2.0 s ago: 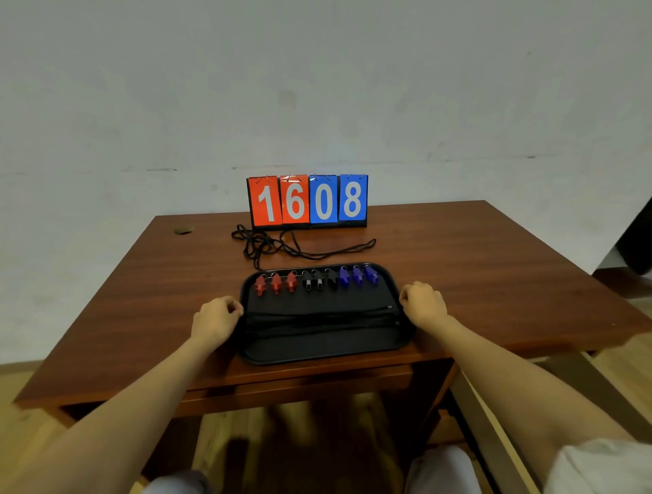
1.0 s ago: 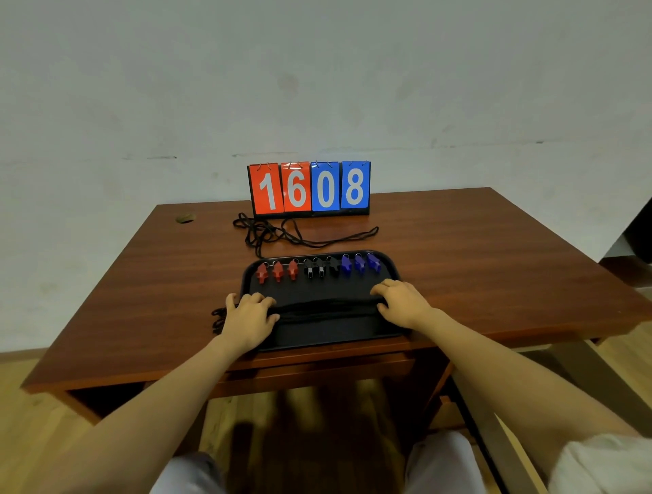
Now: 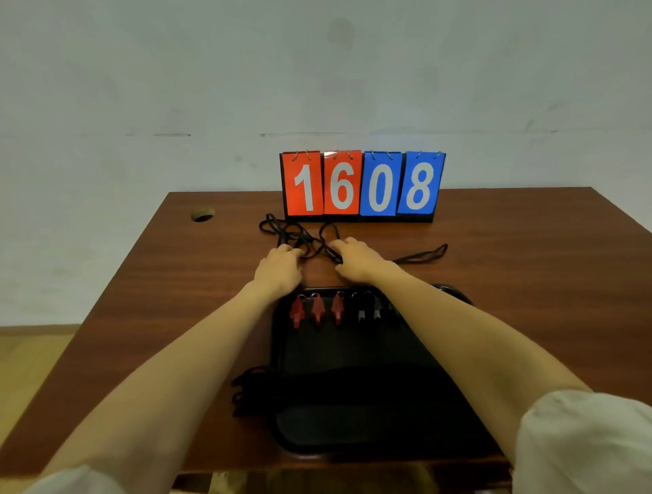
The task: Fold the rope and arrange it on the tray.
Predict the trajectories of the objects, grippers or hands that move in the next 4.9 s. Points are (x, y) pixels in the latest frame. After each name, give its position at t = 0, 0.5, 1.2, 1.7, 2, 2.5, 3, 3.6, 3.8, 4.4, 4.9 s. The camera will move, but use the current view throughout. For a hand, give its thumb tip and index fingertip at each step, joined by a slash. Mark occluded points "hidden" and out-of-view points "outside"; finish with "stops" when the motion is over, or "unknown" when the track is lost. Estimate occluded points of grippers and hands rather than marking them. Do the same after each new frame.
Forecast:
black lanyard rope: (334, 253) (357, 245) (381, 154) (379, 150) (386, 162) (415, 188) (396, 165) (403, 152) (389, 215) (401, 194) (389, 195)
left hand: (298, 265)/(301, 250) (290, 265)/(290, 253) (335, 208)/(333, 208) (368, 197)/(371, 188) (329, 177)/(328, 187) (313, 226)/(301, 227) (350, 221)/(352, 227) (401, 182)/(395, 181) (391, 168)/(386, 150) (387, 175)/(390, 175) (313, 200)/(308, 194)
right hand: (338, 264)/(330, 241) (378, 247)/(378, 242) (412, 136)/(396, 140) (393, 133)/(383, 136) (443, 142)/(431, 146) (442, 172)/(430, 176) (442, 122)/(426, 128) (421, 141)/(408, 141) (423, 194)/(423, 176) (401, 215)/(398, 225) (489, 194)/(491, 197)

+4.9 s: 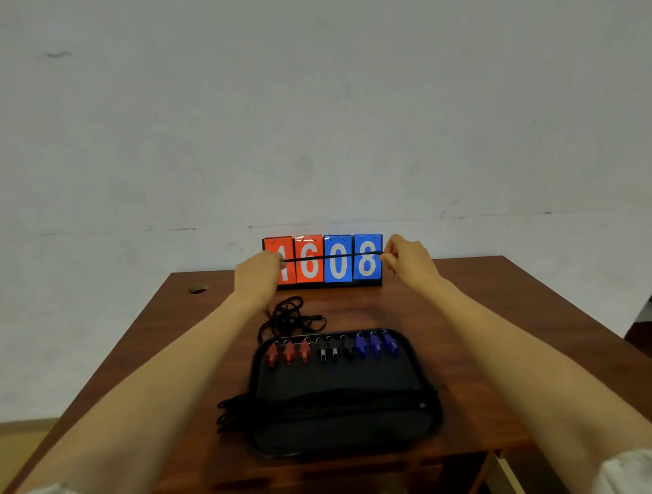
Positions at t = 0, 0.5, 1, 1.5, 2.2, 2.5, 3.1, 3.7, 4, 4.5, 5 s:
black lanyard rope: (328, 257) (333, 318) (338, 376) (342, 396) (343, 397) hidden hidden hidden hidden hidden hidden
black lanyard rope: hidden (288, 307) (288, 307) (288, 307) (288, 307) (288, 307) (288, 307) (300, 297) (303, 256) (317, 235) (300, 244)
left hand: (280, 261)/(277, 259) (254, 329)/(257, 329) (256, 377)/(253, 382) (258, 390)/(258, 392) (285, 405)/(284, 386) (300, 373)/(297, 359) (267, 323)/(266, 319) (286, 293)/(287, 295) (287, 257)/(291, 262) (301, 243)/(292, 230) (273, 224)/(282, 221)
right hand: (386, 253)/(389, 255) (413, 303)/(411, 310) (426, 365)/(430, 366) (434, 386)/(436, 388) (415, 397)/(408, 381) (364, 374)/(361, 357) (303, 314)/(300, 305) (314, 290)/(311, 291) (320, 247)/(315, 248) (329, 225)/(323, 229) (301, 275)/(307, 264)

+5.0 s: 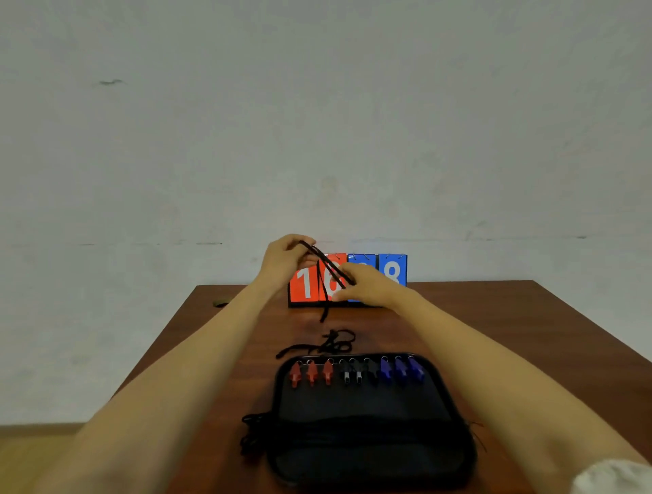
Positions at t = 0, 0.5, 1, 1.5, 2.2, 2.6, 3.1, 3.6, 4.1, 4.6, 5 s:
black lanyard rope: (328, 264) (323, 269) (316, 280) (334, 274) (332, 267) (337, 278) (343, 294) (348, 321) (361, 377) (361, 416) (365, 426)
left hand: (305, 244)/(313, 241) (301, 254)/(312, 249) (274, 275)/(281, 278) (335, 293)/(328, 277) (313, 263)/(303, 259) (307, 285)/(303, 282) (288, 305)/(288, 304) (276, 330)/(289, 337) (272, 379)/(281, 385) (265, 405)/(268, 408) (273, 418)/(270, 422)
right hand: (330, 295)/(336, 285) (305, 299)/(309, 292) (359, 270)/(360, 279) (341, 241)/(337, 250) (356, 246)/(356, 237) (379, 257)/(373, 254) (412, 285)/(405, 285) (425, 319)/(420, 316) (458, 378)/(454, 385) (460, 409)/(457, 421) (464, 429)/(464, 433)

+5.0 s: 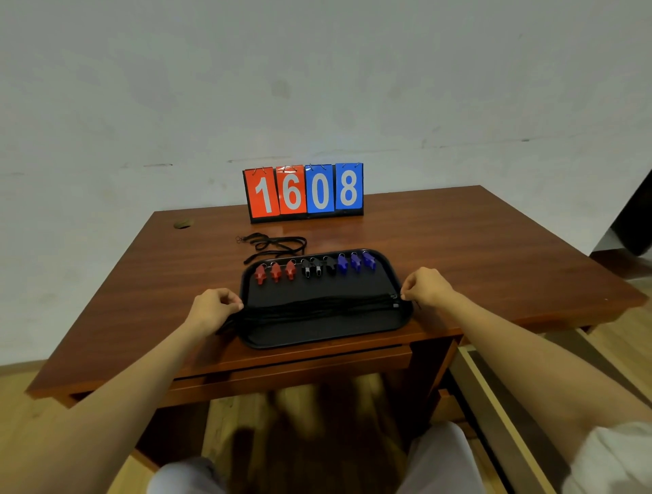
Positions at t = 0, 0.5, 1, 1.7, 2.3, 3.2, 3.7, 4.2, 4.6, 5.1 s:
black lanyard rope: (275, 245) (275, 245) (275, 245) (275, 245) (275, 245) (309, 209) (272, 204) (295, 149) (309, 132) (304, 184)
left hand: (240, 304)/(238, 307) (243, 309)/(244, 312) (270, 317)/(267, 293) (289, 288)/(290, 277) (243, 240)/(247, 236) (271, 203)/(272, 214) (281, 153)/(289, 163) (281, 153)/(282, 163) (240, 137)/(244, 142) (226, 191)/(228, 194)
right hand: (404, 296)/(403, 299) (409, 297)/(410, 302) (385, 304)/(387, 294) (343, 276)/(340, 270) (275, 235)/(271, 228) (302, 185)/(303, 186) (308, 149)/(305, 131) (327, 128)/(327, 132) (371, 120)/(376, 122) (383, 170)/(385, 177)

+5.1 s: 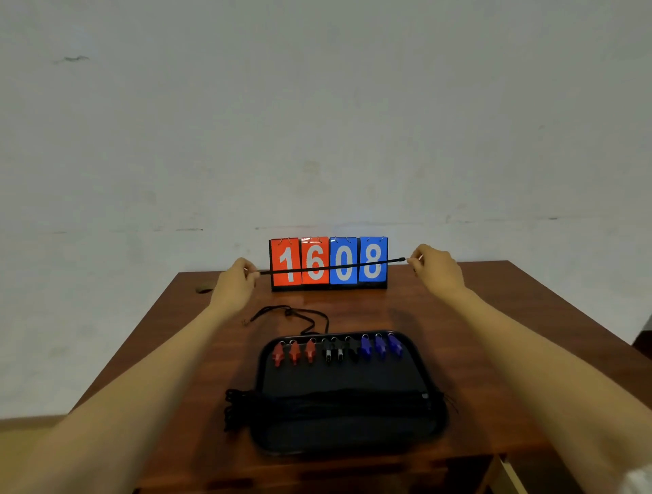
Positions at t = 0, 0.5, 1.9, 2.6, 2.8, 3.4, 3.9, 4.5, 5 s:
black lanyard rope: (332, 267) (337, 334) (348, 406) hidden hidden hidden hidden hidden hidden
black lanyard rope: (291, 312) (291, 312) (291, 312) (291, 312) (291, 312) (291, 307) (300, 283) (313, 262) (272, 290)
left hand: (253, 271)/(254, 274) (255, 342)/(256, 337) (261, 420)/(265, 413) (302, 375)/(302, 360) (285, 336)/(284, 326) (259, 315)/(258, 315) (270, 286)/(274, 287) (313, 193)/(314, 195) (315, 192)/(325, 180)
right hand: (414, 257)/(416, 263) (423, 324)/(421, 331) (440, 408)/(443, 411) (339, 372)/(337, 363) (314, 329)/(315, 320) (320, 306)/(316, 304) (327, 278)/(322, 277) (339, 211)/(328, 216) (335, 198)/(333, 190)

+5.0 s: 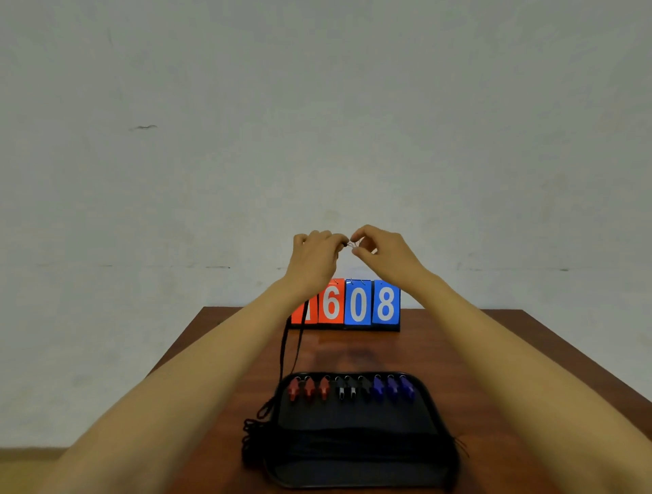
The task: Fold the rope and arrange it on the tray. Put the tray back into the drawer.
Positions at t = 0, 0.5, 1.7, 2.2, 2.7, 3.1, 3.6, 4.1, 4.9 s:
black plastic tray: (359, 428) (359, 428) (359, 428) (359, 428) (359, 428) (359, 428) (357, 424) (336, 420) (350, 436)
black lanyard rope: (297, 321) (313, 315) (355, 398) (364, 445) (362, 451) (358, 455) hidden hidden hidden
left hand: (336, 239)/(345, 230) (333, 244)/(335, 246) (274, 391)/(272, 394) (271, 437)/(273, 443) (270, 450)/(273, 448) (331, 465)/(331, 464) (338, 481)/(342, 473) (278, 444)/(283, 432) (293, 407)/(291, 390)
right hand: (353, 245)/(352, 238) (372, 228)/(369, 234) (450, 394)/(451, 405) (457, 442)/(466, 461) (455, 456)/(463, 452) (440, 447)/(445, 438) (430, 428)/(432, 417) (411, 414)/(409, 400) (404, 396)/(407, 396)

